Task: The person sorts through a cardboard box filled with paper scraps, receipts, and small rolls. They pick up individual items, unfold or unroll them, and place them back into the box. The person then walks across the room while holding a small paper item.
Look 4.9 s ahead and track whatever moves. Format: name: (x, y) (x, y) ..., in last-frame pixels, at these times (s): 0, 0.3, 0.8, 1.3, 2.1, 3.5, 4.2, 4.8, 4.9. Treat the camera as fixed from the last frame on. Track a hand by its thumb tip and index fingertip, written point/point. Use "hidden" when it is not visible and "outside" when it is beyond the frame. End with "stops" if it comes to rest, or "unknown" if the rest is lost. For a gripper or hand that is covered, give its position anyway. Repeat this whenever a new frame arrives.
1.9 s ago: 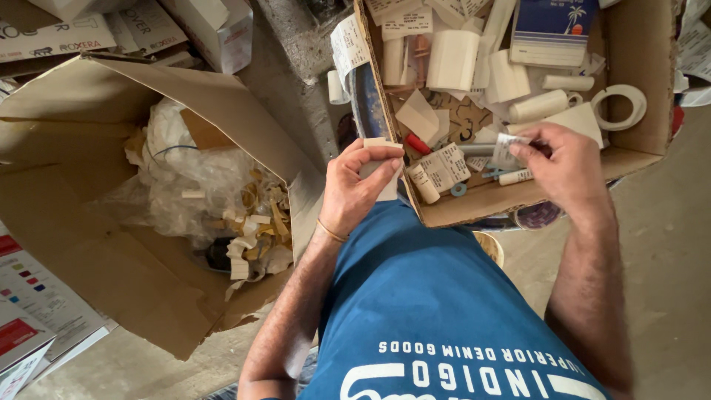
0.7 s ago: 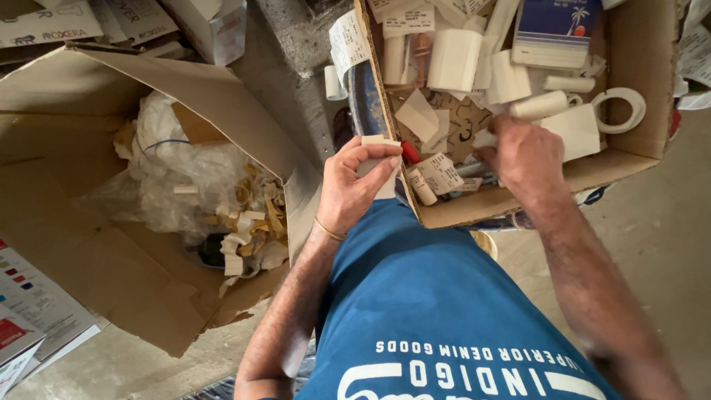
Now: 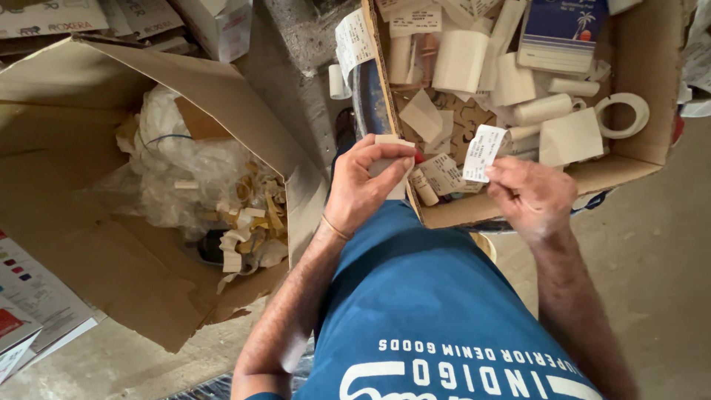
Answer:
folded white paper scrap: (390, 162) (412, 167) (424, 174) (418, 167) (397, 168) (421, 171) (411, 168) (351, 169) (350, 169)
small printed label: (494, 141) (497, 142) (497, 142) (497, 142) (492, 139) (458, 173) (514, 155) (480, 137) (483, 128)
small printed label: (483, 153) (468, 160) (457, 175) (616, 202) hidden hidden hidden hidden hidden
left hand: (407, 163)/(413, 153) (432, 172)/(433, 159) (440, 182)/(438, 173) (433, 168)/(435, 161) (411, 173)/(416, 160) (441, 171)/(436, 165) (419, 163)/(418, 125) (357, 155)/(348, 144) (352, 153)/(348, 144)
right hand: (490, 176)/(492, 171) (473, 182)/(475, 178) (462, 188)/(464, 181) (603, 205)/(627, 199) (478, 159)/(511, 137) (476, 178)/(480, 165) (526, 169)/(537, 158) (485, 154)/(489, 146) (486, 144)/(491, 135)

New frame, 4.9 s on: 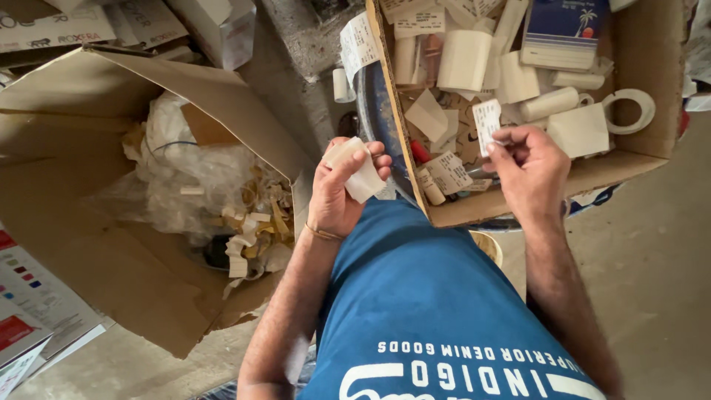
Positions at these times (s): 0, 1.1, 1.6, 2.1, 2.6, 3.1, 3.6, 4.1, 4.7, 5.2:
folded white paper scrap: (357, 169) (365, 163) (387, 162) (400, 167) (356, 156) (363, 153) (230, 197) (300, 157) (463, 167) (461, 189)
white label marked IVORY: (427, 114) (423, 112) (456, 158) (453, 165) (425, 130) stops
small blank paper strip: (448, 128) (448, 128) (448, 128) (448, 128) (453, 115) (487, 122) (254, 185) hidden hidden hidden
roll of printed labels: (549, 103) (549, 103) (549, 103) (549, 103) (549, 103) (549, 103) (549, 103) (563, 99) (494, 153) (487, 182)
left hand: (359, 152)/(354, 145) (383, 156)/(388, 140) (413, 167)/(413, 151) (428, 172)/(422, 163) (381, 152)/(378, 148) (392, 152)/(390, 143) (247, 189)/(233, 188) (331, 151)/(321, 137) (494, 179)/(497, 128) (479, 218)/(489, 146)
right hand: (491, 142)/(496, 133) (428, 128)/(444, 105) (466, 165)/(464, 167) (469, 172)/(473, 162) (457, 129)/(465, 99) (489, 120)/(497, 112) (506, 130)/(522, 111) (548, 111)/(580, 86) (501, 177)/(484, 165) (506, 177)/(491, 169)

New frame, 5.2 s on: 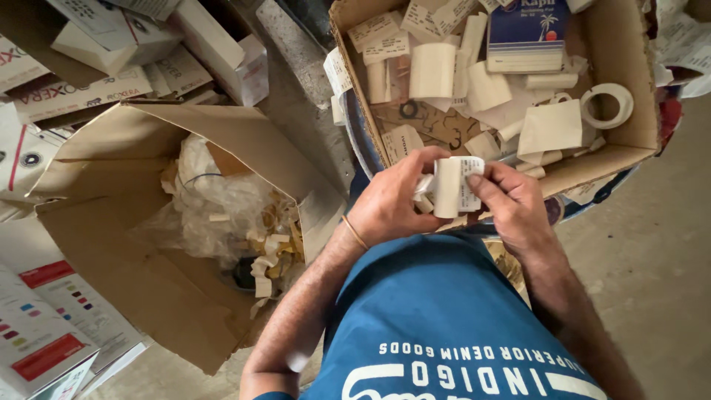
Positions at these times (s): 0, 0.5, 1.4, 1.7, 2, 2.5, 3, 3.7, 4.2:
folded white paper scrap: (423, 193) (368, 168) (453, 180) (447, 187) (449, 200) (447, 204) (446, 207) (444, 212) hidden
roll of printed labels: (453, 186) (479, 173) (501, 207) (496, 210) (496, 222) (491, 229) (522, 212) (499, 208) (490, 229)
left hand: (445, 220)/(443, 151) (402, 203)/(398, 139) (457, 208)/(520, 139) (476, 202)/(491, 172) (478, 217)/(489, 188) (462, 215)/(492, 196) (489, 225)/(507, 209) (484, 224)/(477, 200) (479, 269)/(502, 195)
right hand: (476, 179)/(463, 173) (575, 172)/(556, 158) (516, 174)/(511, 154) (517, 201)/(523, 183) (509, 209)/(510, 196) (504, 213)/(510, 200) (523, 224)/(527, 191) (490, 214)/(492, 182) (479, 225)/(477, 191)

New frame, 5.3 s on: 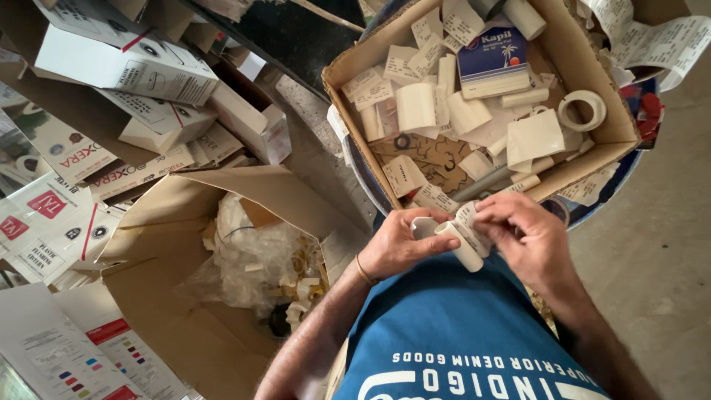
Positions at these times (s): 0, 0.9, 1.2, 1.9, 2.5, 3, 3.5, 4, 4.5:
folded white paper scrap: (423, 227) (422, 213) (418, 210) (411, 206) (366, 203) (359, 199) (356, 199) (386, 194) (286, 235)
roll of printed labels: (463, 241) (471, 223) (465, 223) (454, 224) (485, 167) (561, 81) (550, 87) stops
wide blank paper sheet: (534, 137) (534, 137) (534, 137) (534, 137) (534, 137) (534, 137) (513, 144) (491, 150) (313, 226)
white tape ring: (581, 110) (581, 110) (581, 110) (581, 110) (581, 110) (568, 107) (556, 105) (546, 107) (546, 107)
left hand: (455, 244)/(452, 227) (455, 222)/(448, 213) (454, 218)/(446, 207) (441, 202)/(441, 222) (382, 195)/(393, 198) (373, 192)/(383, 193) (371, 191)/(380, 193) (411, 193)/(411, 180) (305, 225)/(302, 228)
right hand: (479, 223)/(481, 210) (502, 204)/(500, 202) (476, 238)/(490, 202) (464, 250)/(447, 232) (488, 177)/(479, 174) (541, 102)/(538, 96) (505, 169)/(513, 116) (526, 148)/(523, 133) (445, 191)/(438, 178)

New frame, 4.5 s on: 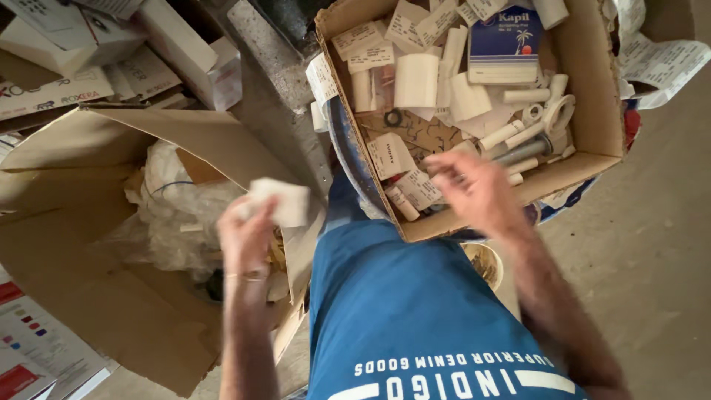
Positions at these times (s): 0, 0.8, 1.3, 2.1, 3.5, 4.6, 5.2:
folded white paper scrap: (247, 209) (359, 194) (355, 190) (416, 205) (396, 207) (406, 209) (361, 200)
wide blank paper sheet: (280, 202) (248, 223) stops
thin white paper roll: (501, 134) (511, 139) (545, 61) stops
short rolled label strip: (524, 134) hidden hidden (443, 205) (435, 207) (429, 206) (386, 202)
left hand: (271, 200)/(266, 202) (382, 194)/(381, 183) (378, 190)/(376, 182) (439, 236)/(442, 170) (416, 248)/(436, 171) (427, 229)/(432, 186) (387, 203)/(386, 194)
right hand: (438, 184)/(432, 168) (508, 140)/(514, 111) (521, 143)/(511, 124) (458, 199)/(454, 186) (454, 216)/(462, 207) (446, 221)/(443, 204) (488, 169)/(491, 159)

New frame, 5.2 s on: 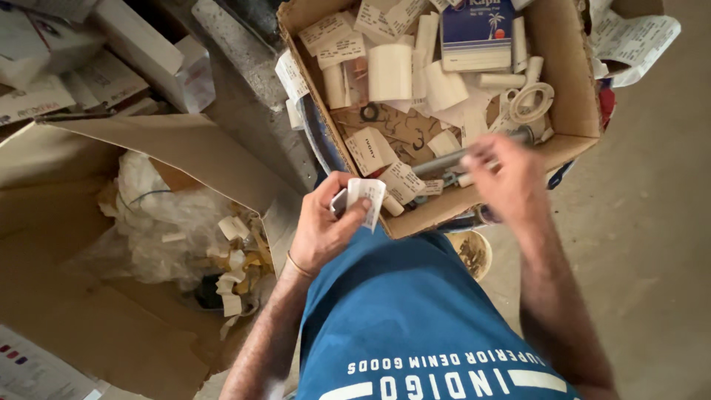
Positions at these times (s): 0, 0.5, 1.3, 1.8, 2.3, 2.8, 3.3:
folded white paper scrap: (340, 201) (318, 188) (361, 178) (350, 176) (344, 170) (331, 154) (321, 146)
short rolled label strip: (366, 200) (342, 188) (391, 184) (381, 181) (374, 176) (359, 164) (346, 161)
white printed label piece: (474, 126) (474, 126) (431, 159) (415, 154) (426, 137) (420, 134) (415, 140)
white printed label piece: hidden hidden (437, 173) (442, 157) (409, 160) (397, 154) (401, 163)
left hand: (367, 202)/(365, 192) (347, 188)/(344, 183) (390, 188)/(405, 171) (379, 183)/(396, 166) (375, 176)/(393, 159) (357, 168)/(378, 153) (346, 163)/(370, 153)
right hand: (467, 158)/(469, 147) (471, 131)/(482, 126) (445, 166)/(457, 147) (458, 184)/(460, 182) (412, 187)/(410, 176) (405, 182)/(398, 175) (415, 187)/(412, 181)

